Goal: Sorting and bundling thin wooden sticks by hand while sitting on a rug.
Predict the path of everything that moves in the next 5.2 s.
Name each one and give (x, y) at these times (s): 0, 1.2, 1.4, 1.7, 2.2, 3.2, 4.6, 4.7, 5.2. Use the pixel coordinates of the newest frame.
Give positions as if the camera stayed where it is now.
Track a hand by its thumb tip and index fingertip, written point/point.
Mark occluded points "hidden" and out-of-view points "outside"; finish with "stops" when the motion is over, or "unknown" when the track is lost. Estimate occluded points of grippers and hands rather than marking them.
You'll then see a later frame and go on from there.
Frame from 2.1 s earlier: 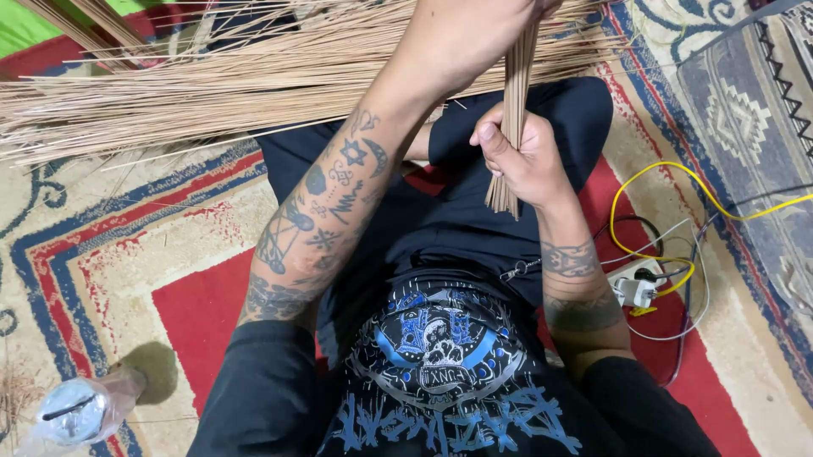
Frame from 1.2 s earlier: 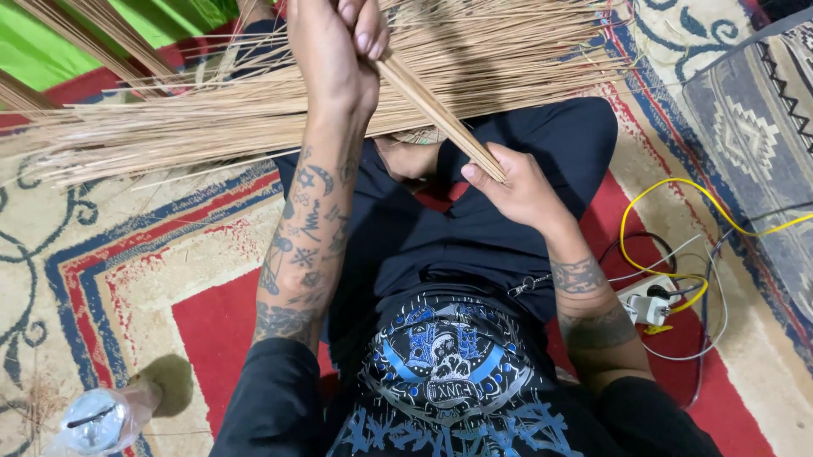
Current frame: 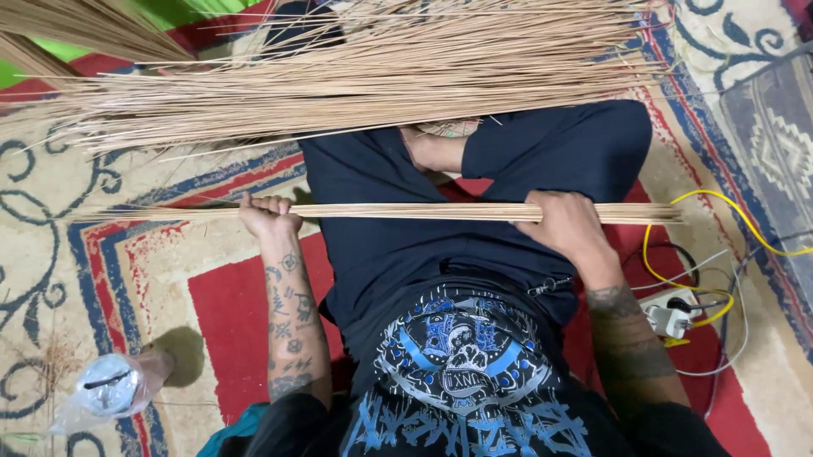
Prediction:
small bundle of thin wooden sticks: (387, 211) (395, 220) (391, 220) (399, 217) (410, 220) stops
single thin wooden stick: hidden hidden hidden hidden hidden (303, 162) (323, 140) (322, 155) (349, 178)
left hand: (243, 192)/(253, 213) (219, 191)/(217, 229) (225, 182)/(178, 206) (429, 205)/(430, 196) (404, 119)/(407, 130) (307, 150)/(275, 165) (311, 137)/(313, 143) (309, 142)/(309, 147) (363, 168)/(366, 161)
right hand: (520, 226)/(532, 212) (485, 237)/(483, 215) (483, 237)/(480, 199) (474, 211)/(472, 202) (482, 206)/(478, 193) (476, 182)/(473, 171) (492, 173)/(490, 168) (494, 174)/(491, 168) (484, 174)/(471, 170)

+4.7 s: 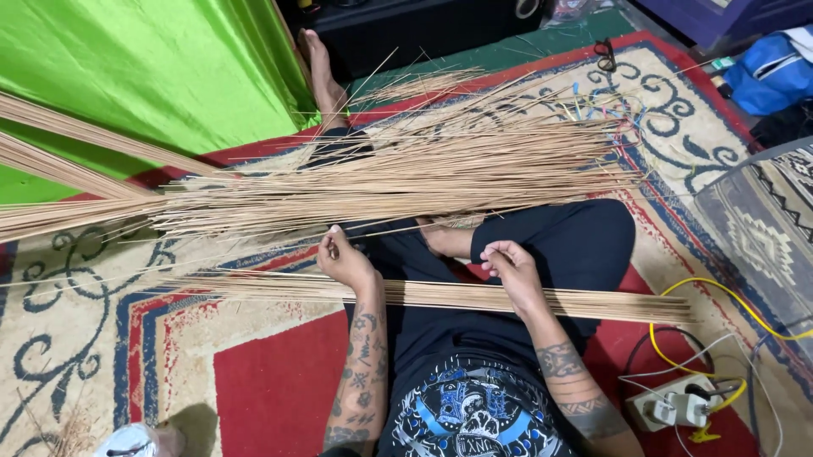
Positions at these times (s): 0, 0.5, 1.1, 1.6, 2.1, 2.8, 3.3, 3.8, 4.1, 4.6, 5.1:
single thin wooden stick: (343, 239) (365, 254) (427, 250) (432, 257) (442, 261) (386, 245) (381, 247) (426, 246) (416, 273) (459, 284) (472, 284)
left hand: (334, 227)/(333, 232) (377, 246)/(380, 241) (285, 258)/(288, 254) (279, 250)/(278, 252) (254, 262)/(260, 262) (308, 250)/(311, 248) (330, 241)/(332, 239) (334, 255)/(305, 268) (416, 285)/(416, 275) (396, 253)/(391, 235) (380, 226)/(383, 223)
right hand: (489, 254)/(486, 249) (479, 253)/(469, 251) (622, 225)/(616, 224) (629, 228)/(621, 222) (602, 227)/(593, 221) (591, 219)/(576, 223) (622, 218)/(626, 224) (521, 262)/(512, 264) (510, 278)/(502, 279) (499, 281)/(491, 269) (503, 284)/(496, 270)

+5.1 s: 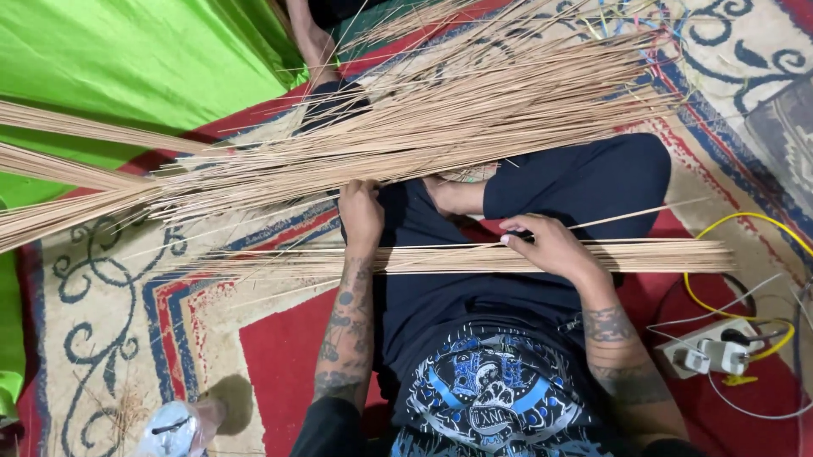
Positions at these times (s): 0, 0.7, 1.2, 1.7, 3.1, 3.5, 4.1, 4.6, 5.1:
single thin wooden stick: (362, 188) (373, 125) (460, 182) (550, 146) (379, 209) (408, 207) (469, 207) (447, 211) (403, 205)
left hand: (377, 193)/(380, 189) (350, 141)/(386, 121) (392, 196)/(404, 185) (289, 213)/(237, 220) (334, 206)/(337, 196) (367, 200)/(371, 190) (330, 223)/(338, 231) (325, 212)/(329, 205) (360, 221)/(361, 215)
right hand: (509, 244)/(501, 229) (502, 249)/(497, 223) (571, 179)/(567, 168) (652, 164)/(626, 166) (610, 165)/(588, 176) (540, 181)/(526, 186) (562, 176)/(548, 189) (596, 183)/(676, 188) (472, 222)/(479, 212)

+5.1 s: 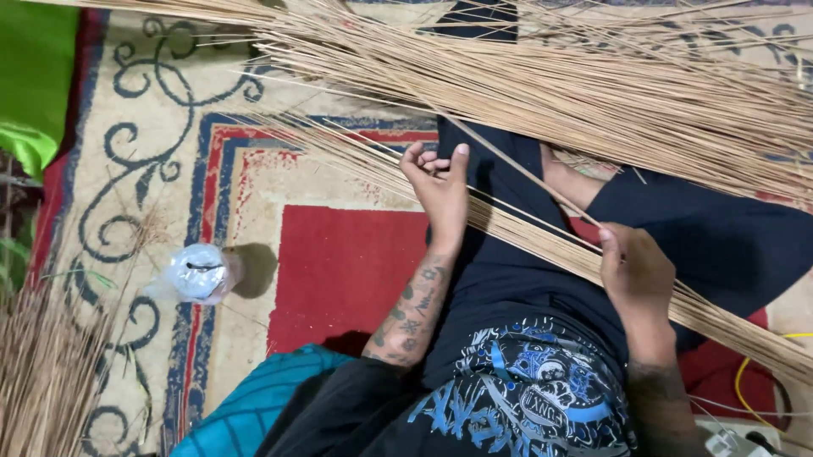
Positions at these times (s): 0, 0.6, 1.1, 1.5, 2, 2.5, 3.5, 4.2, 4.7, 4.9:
small bundle of thin wooden sticks: (533, 239) (552, 243) (540, 253) (509, 239) (502, 213) (504, 225) (515, 224) stops
single thin wooden stick: hidden hidden hidden hidden hidden hidden (509, 126) (476, 125) hidden hidden
left hand: (499, 176)/(502, 170) (533, 237)/(543, 234) (540, 264)/(549, 248) (510, 252)/(517, 242) (499, 219)/(500, 217) (525, 258)/(521, 211) (506, 121)/(502, 128) (504, 142)/(503, 140) (487, 85)/(463, 100) (542, 135)/(536, 144)
right hand: (599, 239)/(612, 232) (582, 266)/(591, 260) (567, 279)/(579, 256) (591, 287)/(596, 277) (623, 277)/(619, 268) (593, 298)/(606, 262) (582, 248)/(589, 230) (635, 230)/(625, 220) (680, 173)/(703, 145) (640, 188)/(636, 173)

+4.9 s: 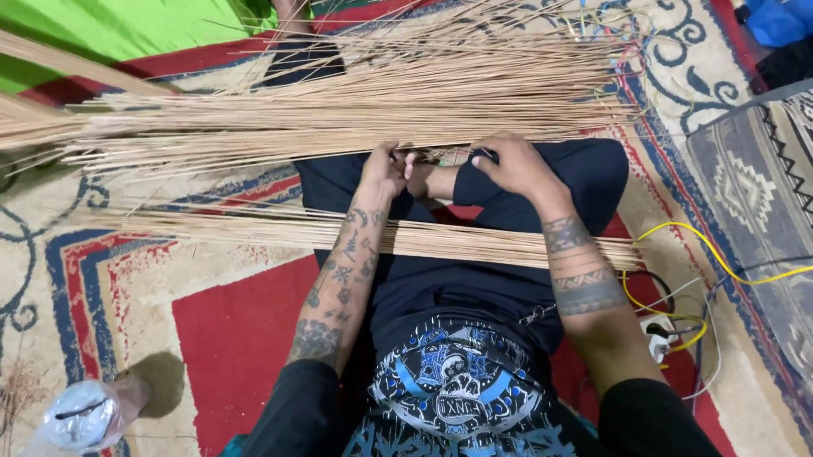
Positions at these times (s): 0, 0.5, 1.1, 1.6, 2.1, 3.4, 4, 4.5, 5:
single thin wooden stick: (396, 150) (394, 158) (353, 159) (380, 181) (376, 184) hidden hidden hidden hidden
single thin wooden stick: hidden hidden hidden hidden hidden hidden (386, 157) (381, 155) (454, 186)
left hand: (396, 141)/(398, 150) (401, 156)/(401, 155) (343, 158)/(342, 153) (378, 180)/(382, 175) (300, 181)/(298, 175) (423, 215)/(415, 185) (385, 151)/(389, 162) (376, 155)/(374, 159) (394, 182)/(388, 178)
right hand: (480, 159)/(473, 147) (482, 196)/(475, 188) (477, 203)/(476, 178) (486, 197)/(478, 191) (511, 190)/(509, 184) (532, 245)/(525, 215) (447, 201)/(438, 190) (461, 199)/(454, 186) (506, 179)/(495, 169)

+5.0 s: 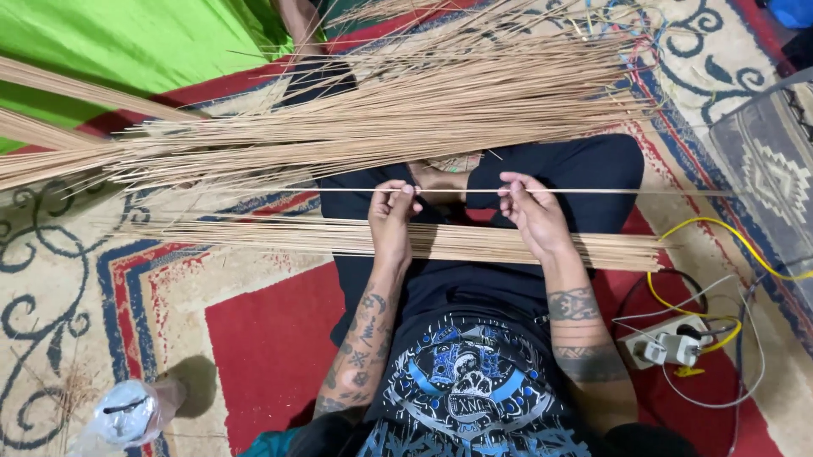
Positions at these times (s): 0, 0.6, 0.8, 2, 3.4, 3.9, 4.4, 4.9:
small bundle of thin wooden sticks: (409, 240) (409, 240) (409, 240) (409, 240) (410, 222) (320, 234) (299, 259) (300, 264)
single thin wooden stick: (464, 190) (475, 194) (470, 200) (424, 202) hidden hidden hidden hidden
left hand: (406, 188)/(401, 184) (286, 207)/(284, 200) (261, 212)/(258, 206) (379, 194)/(338, 201) (410, 232)/(414, 224) (417, 241)/(419, 230) (437, 235)/(431, 231) (453, 241)/(447, 239)
right hand: (515, 183)/(505, 173) (563, 174)/(551, 176) (583, 173)/(558, 179) (615, 169)/(601, 174) (500, 247)/(511, 215) (484, 235)/(492, 228) (530, 188)/(512, 179) (537, 189)/(505, 175)

